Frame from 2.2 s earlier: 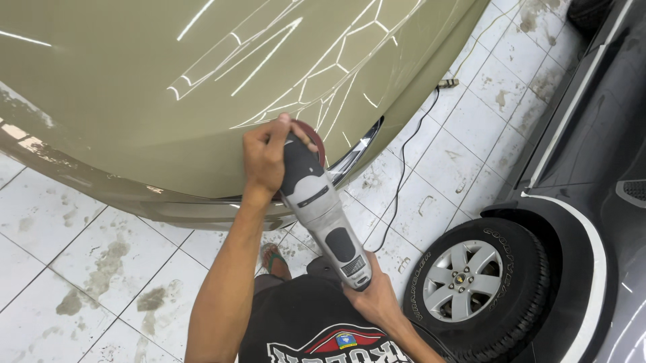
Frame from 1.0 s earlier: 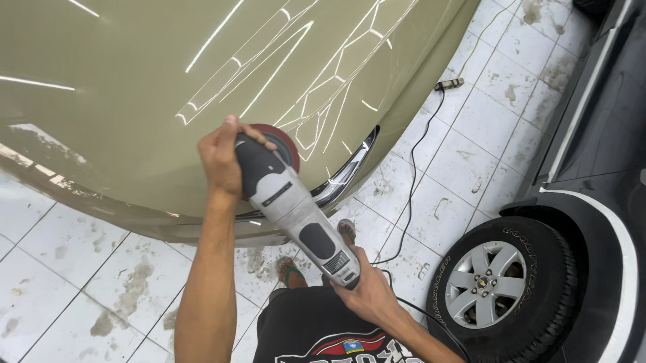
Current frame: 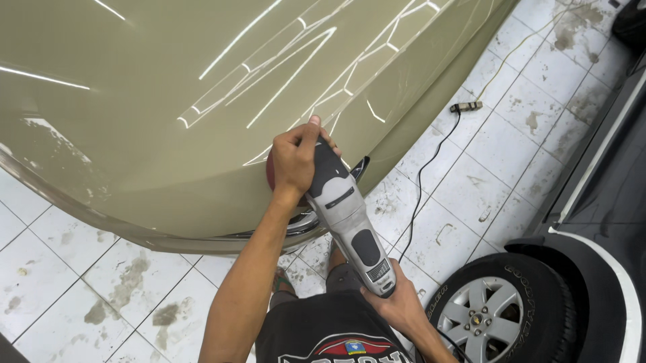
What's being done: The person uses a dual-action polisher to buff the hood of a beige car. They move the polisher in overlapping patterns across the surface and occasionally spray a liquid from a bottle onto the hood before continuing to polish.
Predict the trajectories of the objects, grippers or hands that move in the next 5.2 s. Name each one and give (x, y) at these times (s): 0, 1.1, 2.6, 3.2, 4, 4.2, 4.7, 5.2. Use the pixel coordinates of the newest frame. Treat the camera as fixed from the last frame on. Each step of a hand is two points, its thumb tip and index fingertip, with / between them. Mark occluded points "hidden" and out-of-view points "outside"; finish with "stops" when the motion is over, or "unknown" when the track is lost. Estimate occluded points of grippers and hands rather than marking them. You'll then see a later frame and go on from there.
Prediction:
grey dual-action polisher with red pad: (345, 217) (377, 199) (223, 155) (217, 155) (270, 102) (342, 56) (304, 86) (149, 200)
left hand: (318, 116)/(328, 147) (352, 99)/(363, 136) (108, 69)/(138, 91) (101, 80)/(136, 97) (157, 24)/(187, 47) outside outside/(239, 17) (13, 153)/(62, 163)
right hand: (363, 289)/(374, 265) (390, 274)/(397, 253) (313, 227)/(287, 197) (319, 231)/(282, 183) (376, 170)/(332, 140) (432, 134)/(390, 113) (393, 176)/(359, 145) (256, 250)/(222, 199)

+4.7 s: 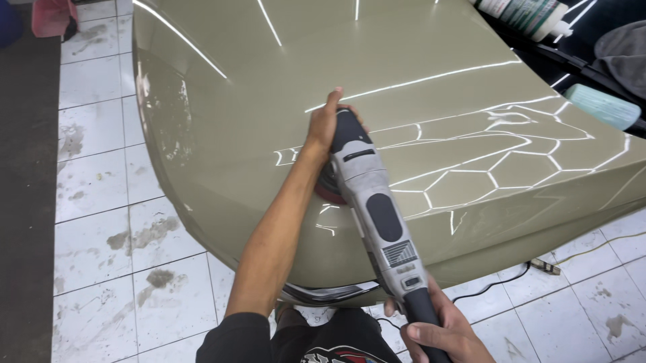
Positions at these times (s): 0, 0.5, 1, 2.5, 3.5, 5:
grey dual-action polisher with red pad: (372, 196) (202, 211) (311, 193) (415, 191) (628, 185) (565, 216)
left hand: (343, 88)/(354, 115) (147, 125)/(169, 148) (246, 103)/(264, 125) (353, 93)/(365, 115) (600, 75)/(604, 105) (515, 102)/(523, 127)
right hand: (405, 329)/(392, 271) (247, 315)/(253, 243) (379, 300)/(356, 233) (496, 309)/(457, 239) outside/(640, 264) outside/(588, 264)

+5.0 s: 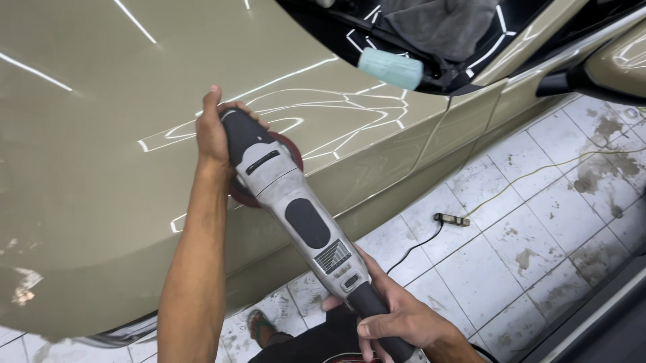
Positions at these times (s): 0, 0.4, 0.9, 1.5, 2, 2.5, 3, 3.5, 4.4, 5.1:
grey dual-action polisher with red pad: (294, 204) (466, 168) (411, 175) (161, 278) (209, 270) (349, 225) (163, 274) (48, 307) outside (89, 292)
left hand: (219, 87)/(244, 113) (456, 42)/(457, 76) (369, 52)/(381, 83) (20, 183)/(73, 194) (86, 163)/(130, 180) (294, 100)/(321, 140) (48, 162)/(103, 182) outside outside (21, 154)/(67, 176)
right hand: (357, 330)/(346, 245) (484, 285)/(462, 238) (457, 300)/(436, 234) outside/(248, 284) outside/(281, 295) (404, 348)/(387, 321) outside/(249, 339) outside/(133, 337) outside/(86, 317) outside/(174, 324)

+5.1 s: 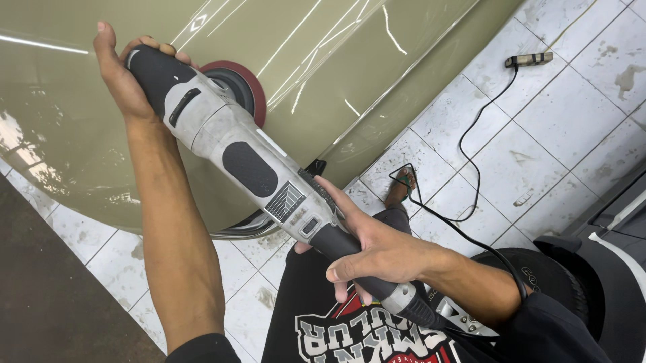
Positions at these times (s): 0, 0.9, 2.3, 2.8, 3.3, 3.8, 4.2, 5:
grey dual-action polisher with red pad: (234, 155) (405, 18) (151, 187) (227, 84) outside outside (256, 129) (295, 126)
left hand: (102, 25)/(153, 51) outside (14, 127)/(57, 134) outside/(135, 12) outside outside (118, 3)/(163, 32) (147, 17)/(190, 42)
right hand: (327, 275)/(319, 174) (490, 159)/(461, 77) (257, 261)/(235, 176) (343, 186)/(307, 120) (537, 74)/(497, 49) (515, 140)/(477, 99) (358, 248)/(337, 163) (413, 234)/(375, 161)

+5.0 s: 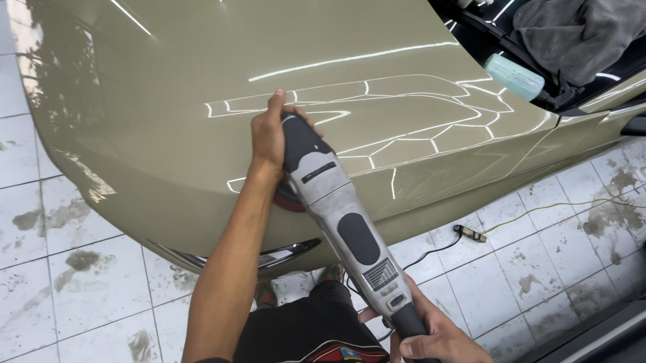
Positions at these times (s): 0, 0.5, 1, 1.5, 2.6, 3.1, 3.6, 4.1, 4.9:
grey dual-action polisher with red pad: (344, 217) (506, 190) (429, 210) (253, 246) (391, 204) (364, 203) (148, 222) (80, 211) (263, 225)
left hand: (286, 91)/(301, 120) (496, 70)/(503, 105) (427, 82)/(429, 113) (232, 104)/(247, 136) (387, 78)/(389, 111) (357, 72)/(361, 105) (149, 78)/(161, 111) (78, 72)/(91, 103) (285, 89)/(288, 128)

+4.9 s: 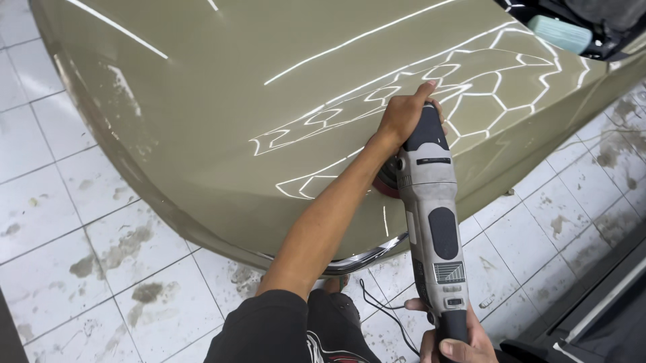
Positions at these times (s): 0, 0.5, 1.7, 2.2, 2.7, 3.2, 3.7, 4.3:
grey dual-action polisher with red pad: (435, 208) (245, 221) (360, 256) (251, 270) (354, 284) (492, 217) (576, 170) (535, 209)
left hand: (434, 84)/(439, 119) (194, 99)/(217, 123) (380, 134)/(374, 169) (195, 171)/(220, 192) (360, 182)/(364, 209) (533, 124)/(530, 154) outside/(633, 104) (611, 122)/(577, 147)
right hand: (438, 343)/(425, 303) (281, 350)/(299, 262) outside/(360, 333) (287, 358)/(308, 308) outside/(366, 328) (466, 293)/(464, 269) (530, 232)/(533, 225) (486, 275)/(493, 274)

